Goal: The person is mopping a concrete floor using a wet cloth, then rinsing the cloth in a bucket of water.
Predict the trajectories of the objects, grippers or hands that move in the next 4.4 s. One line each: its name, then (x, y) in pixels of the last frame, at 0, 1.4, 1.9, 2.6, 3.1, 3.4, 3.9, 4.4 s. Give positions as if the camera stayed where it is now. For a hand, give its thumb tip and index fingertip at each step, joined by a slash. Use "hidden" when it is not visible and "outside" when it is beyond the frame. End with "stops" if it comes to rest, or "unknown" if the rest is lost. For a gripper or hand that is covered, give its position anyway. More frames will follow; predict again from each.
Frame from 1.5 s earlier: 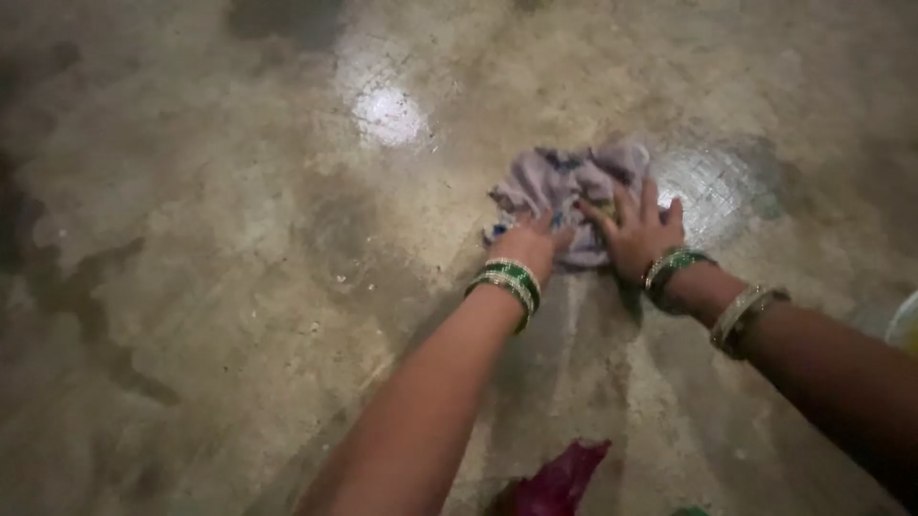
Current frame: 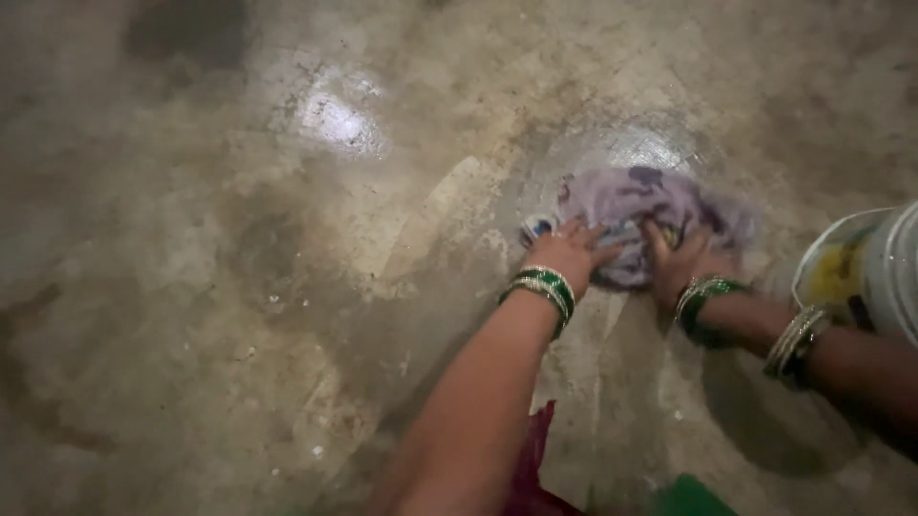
purple printed cloth: (641, 225) (546, 190) (469, 311) (450, 209) (436, 267) (443, 309) (432, 258) (405, 209)
left hand: (592, 261)/(620, 247) (478, 249)/(507, 226) (410, 379)/(434, 350) (399, 234)/(407, 219) (393, 321)/(413, 303) (399, 362)/(404, 344) (408, 295)/(404, 282) (373, 233)/(371, 226)
right hand: (637, 280)/(682, 213) (561, 262)/(529, 194) (482, 370)/(430, 324) (446, 255)/(409, 209) (453, 347)/(415, 295) (434, 397)/(417, 332) (432, 327)/(400, 269) (425, 278)/(376, 217)

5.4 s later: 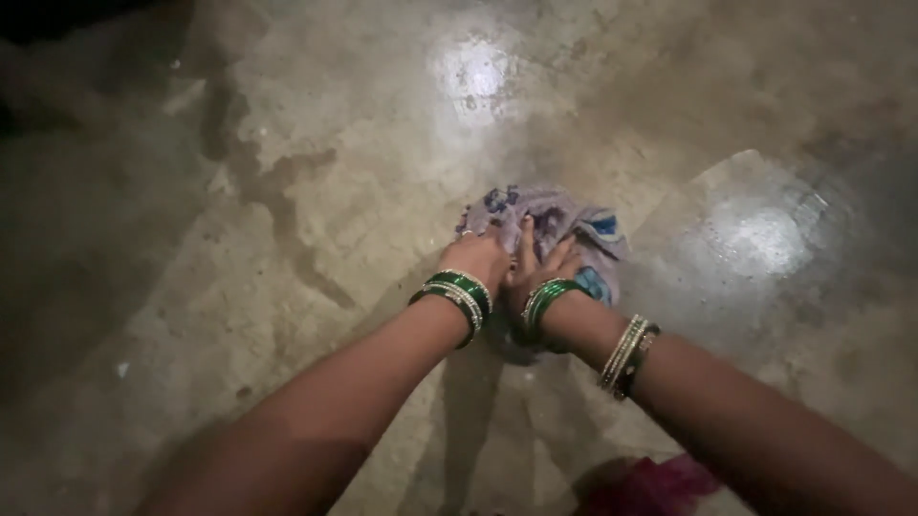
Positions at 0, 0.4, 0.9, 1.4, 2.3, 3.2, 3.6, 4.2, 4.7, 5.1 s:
purple printed cloth: (545, 255) (566, 261) (545, 198) (526, 238) (528, 267) (545, 221) (529, 314) (520, 283) (541, 262) (558, 321)
left hand: (496, 270)/(491, 255) (508, 243)/(501, 227) (510, 194)/(497, 187) (497, 247)/(500, 233) (501, 304)/(513, 235) (510, 249)/(525, 193) (491, 360)/(507, 301) (489, 315)/(500, 252) (518, 310)/(522, 245) (518, 384)/(550, 303)
right hand: (520, 329)/(509, 265) (476, 282)/(515, 236) (515, 271)/(510, 189) (496, 312)/(515, 259) (499, 342)/(524, 230) (520, 289)/(534, 196) (506, 374)/(520, 295) (478, 340)/(514, 236) (538, 327)/(531, 249) (536, 393)/(556, 298)

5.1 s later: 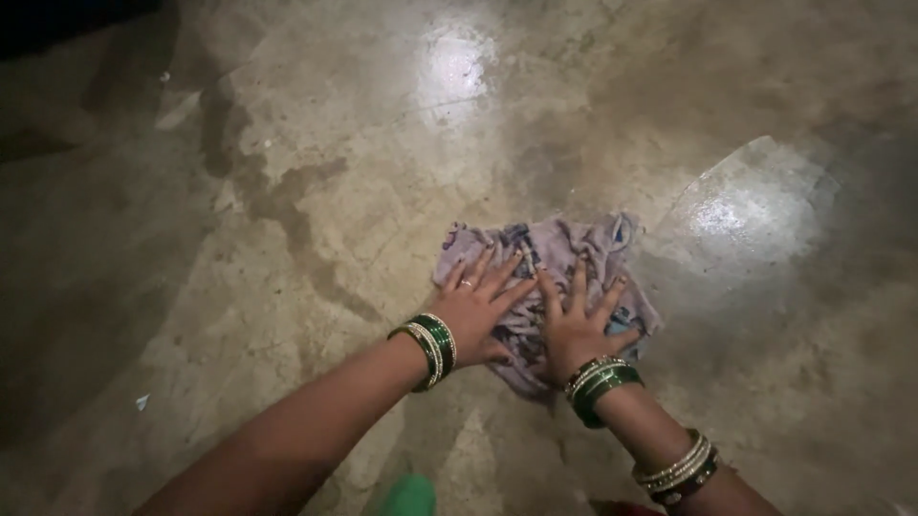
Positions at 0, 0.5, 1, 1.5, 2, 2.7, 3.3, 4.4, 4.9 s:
purple printed cloth: (545, 294) (549, 245) (611, 229) (662, 322) (528, 256) (708, 286) (723, 232) (746, 242) (763, 307)
left hand: (506, 359)/(536, 276) (507, 298)/(532, 220) (561, 265)/(611, 215) (596, 310)/(631, 312) (453, 261)/(498, 239) (648, 335)/(695, 264) (684, 291)/(710, 216) (706, 302)/(734, 223) (711, 368)/(750, 291)
right hand: (524, 367)/(543, 270) (520, 292)/(543, 205) (608, 280)/(630, 193) (617, 375)/(690, 308) (511, 317)/(536, 226) (719, 341)/(749, 286) (727, 228)/(776, 182) (759, 245)/(813, 205) (773, 317)/(831, 279)

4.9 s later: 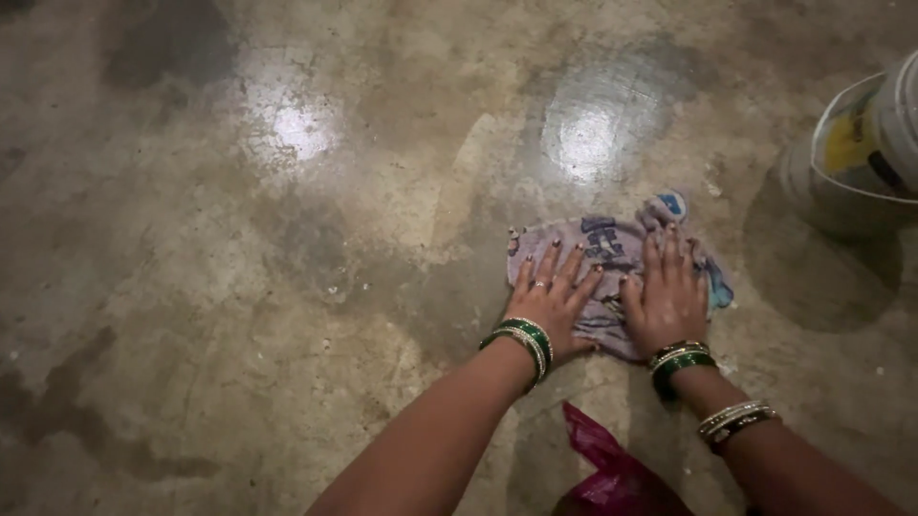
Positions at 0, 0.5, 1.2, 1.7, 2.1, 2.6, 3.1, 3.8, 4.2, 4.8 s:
purple printed cloth: (615, 277) (609, 246) (609, 181) (575, 140) (572, 132) (601, 213) (603, 203) (571, 94) (491, 128) (527, 207)
left hand: (598, 348)/(600, 267) (591, 318)/(593, 242) (599, 254)/(588, 179) (581, 213)/(556, 140) (577, 197)/(545, 128) (592, 273)/(574, 200) (599, 269)/(582, 196) (577, 148)/(545, 86) (519, 178)/(480, 121) (553, 272)/(523, 212)
right hand: (626, 281)/(653, 232) (616, 247)/(647, 190) (613, 180)/(636, 122) (579, 142)/(590, 78) (581, 133)/(586, 83) (616, 225)/(624, 171) (613, 205)/(626, 153) (573, 90)/(569, 50) (491, 128)/(468, 101) (551, 224)/(520, 186)

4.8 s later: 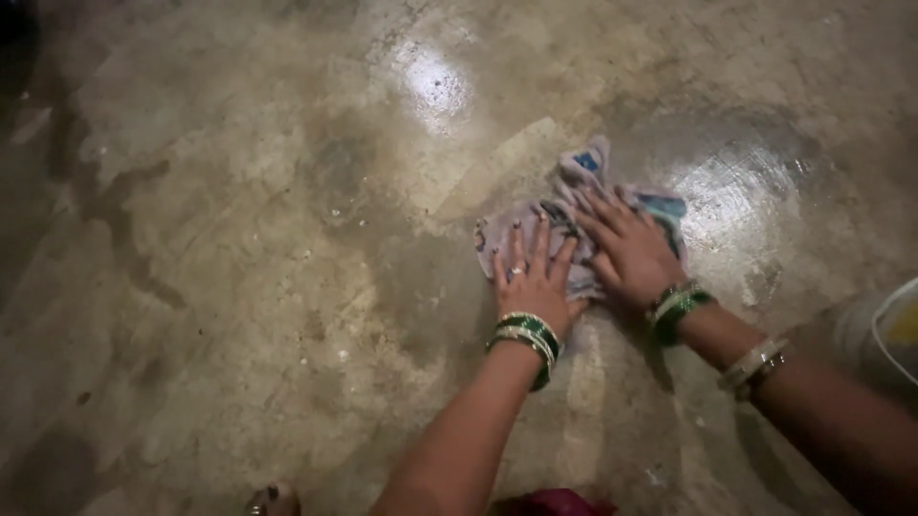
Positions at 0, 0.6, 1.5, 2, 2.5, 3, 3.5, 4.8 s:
purple printed cloth: (578, 232) (589, 203) (633, 171) (647, 277) (663, 171) (666, 163) (637, 269) (571, 190)
left hand: (586, 306)/(572, 236) (610, 269)/(582, 199) (625, 238)/(607, 167) (624, 329)/(631, 260) (663, 257)/(640, 191) (659, 240)/(652, 175) (614, 350)/(614, 279) (566, 260)/(552, 212)
right hand: (598, 257)/(578, 209) (614, 214)/(597, 159) (647, 181)/(656, 128) (657, 309)/(675, 256) (647, 159)/(662, 124) (655, 155)/(662, 120) (614, 274)/(631, 230) (544, 193)/(556, 153)

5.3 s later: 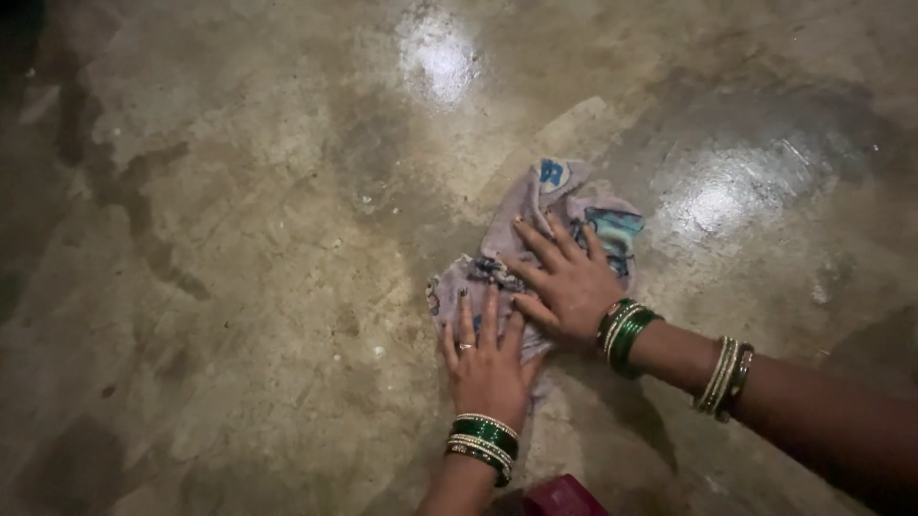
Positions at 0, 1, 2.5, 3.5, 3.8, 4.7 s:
purple printed cloth: (532, 268) (508, 164) (535, 175) (708, 256) (731, 207) (745, 223)
left hand: (545, 357)/(519, 304) (518, 217)/(499, 173) (528, 248)/(522, 184) (675, 310)/(677, 246) (702, 279)/(701, 210) (708, 260)/(716, 197)
right hand: (516, 299)/(506, 251) (504, 177)/(499, 143) (540, 201)/(536, 139) (692, 259)/(748, 198) (702, 179)/(758, 130) (725, 223)/(786, 193)

